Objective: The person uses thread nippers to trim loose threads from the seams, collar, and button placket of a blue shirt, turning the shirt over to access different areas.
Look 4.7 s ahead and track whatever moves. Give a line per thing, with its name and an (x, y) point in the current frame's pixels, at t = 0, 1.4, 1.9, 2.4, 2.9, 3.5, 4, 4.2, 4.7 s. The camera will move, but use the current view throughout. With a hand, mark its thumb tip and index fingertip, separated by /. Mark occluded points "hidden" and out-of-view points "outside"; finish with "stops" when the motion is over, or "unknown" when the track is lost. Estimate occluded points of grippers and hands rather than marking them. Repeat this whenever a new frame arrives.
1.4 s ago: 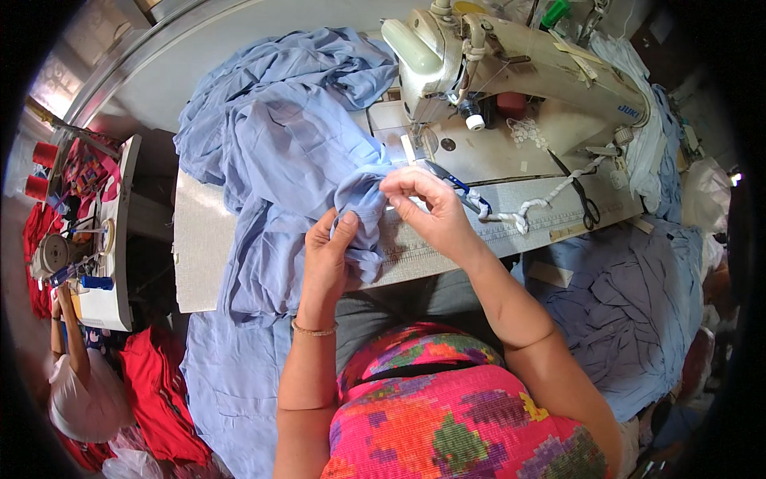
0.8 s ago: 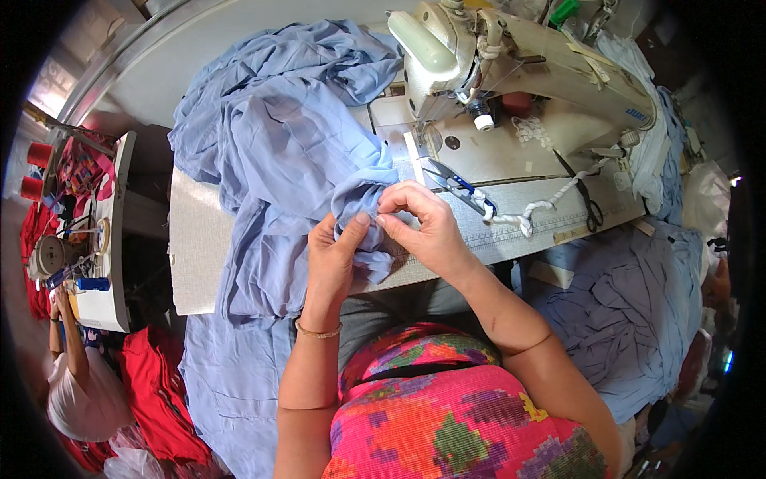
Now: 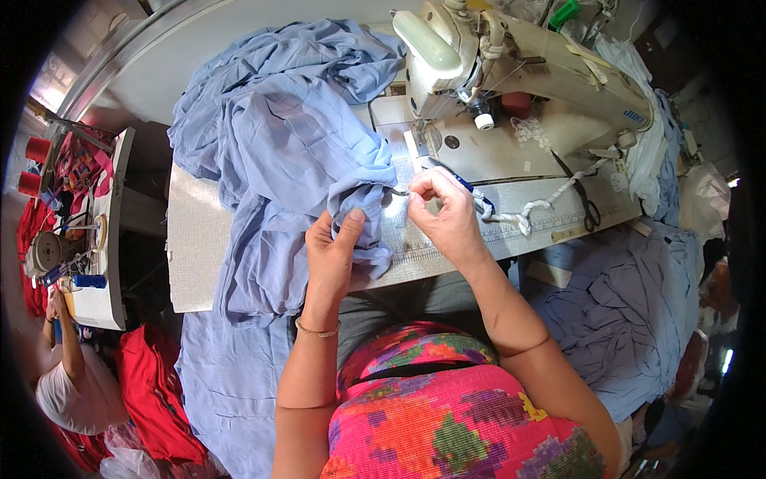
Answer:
left hand: (358, 210)/(365, 204) (341, 211)/(348, 199) (351, 215)/(345, 199) (351, 213)/(337, 198) (362, 214)/(348, 203) (350, 208)/(337, 193) (355, 210)/(343, 200) (358, 212)/(346, 202) (338, 213)/(331, 197)
right hand: (415, 197)/(417, 193) (394, 193)/(393, 186) (368, 197)/(360, 187) (381, 208)/(377, 205) (377, 214)/(381, 206) (410, 196)/(408, 190) (375, 212)/(380, 209) (377, 209)/(381, 206) (394, 220)/(394, 203)

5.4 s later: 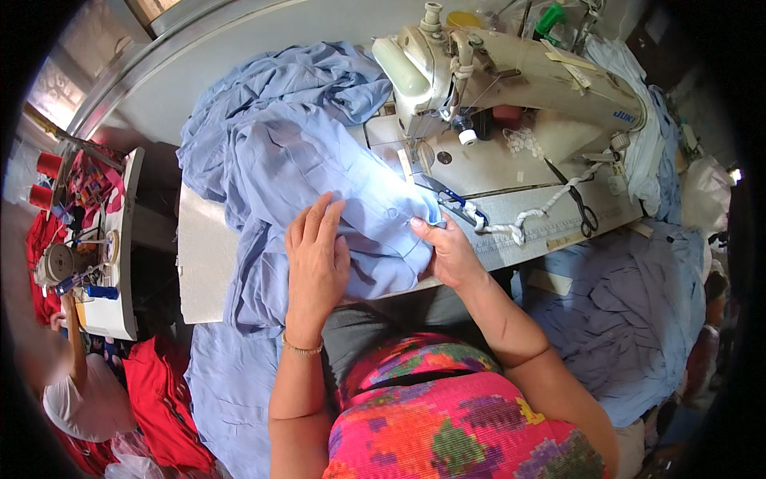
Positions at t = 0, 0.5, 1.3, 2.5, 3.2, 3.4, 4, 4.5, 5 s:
light blue shirt: (326, 210) (337, 219) (314, 229) (294, 243) (305, 244) (306, 245) (308, 255) stops
left hand: (342, 238)/(340, 208) (324, 198)/(330, 170) (313, 200)/(323, 185) (326, 200)/(323, 186) (325, 232)/(323, 201) (327, 224)/(325, 213) (266, 227)/(271, 203) (288, 246)/(272, 190) (347, 210)/(345, 214)
right hand: (414, 220)/(403, 203) (430, 222)/(420, 197) (366, 191)/(366, 170) (366, 220)/(338, 180) (362, 216)/(348, 168) (367, 227)/(352, 203) (389, 222)/(389, 215) (353, 197)/(343, 177) (368, 206)/(354, 181)

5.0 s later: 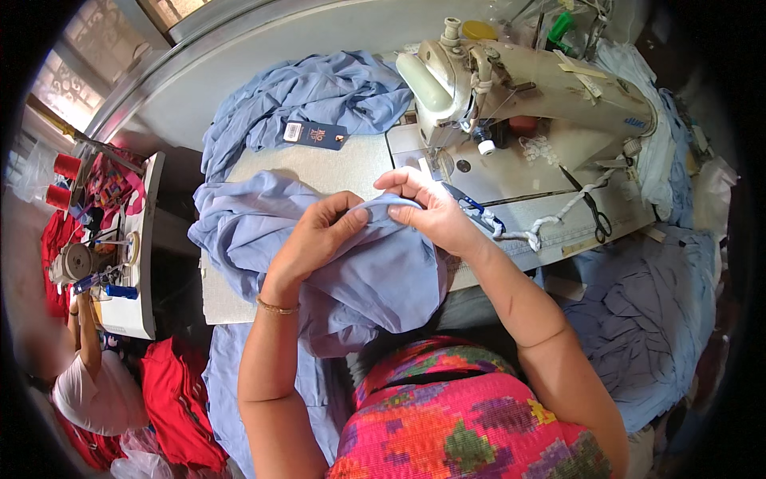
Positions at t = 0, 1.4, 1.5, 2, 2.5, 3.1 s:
blue-handled thread nippers: (468, 206) (468, 206) (468, 206) (468, 206) (466, 197) (405, 225)
left hand: (368, 217)/(366, 221) (361, 251)/(374, 232) (363, 246)/(376, 228) (366, 202)/(376, 201) (368, 199)/(379, 207) (374, 205)/(383, 218)
right hand: (388, 212)/(375, 189) (409, 234)/(400, 226) (407, 233)/(397, 224) (387, 199)/(385, 185) (476, 209)/(467, 187) (403, 239)/(406, 222)

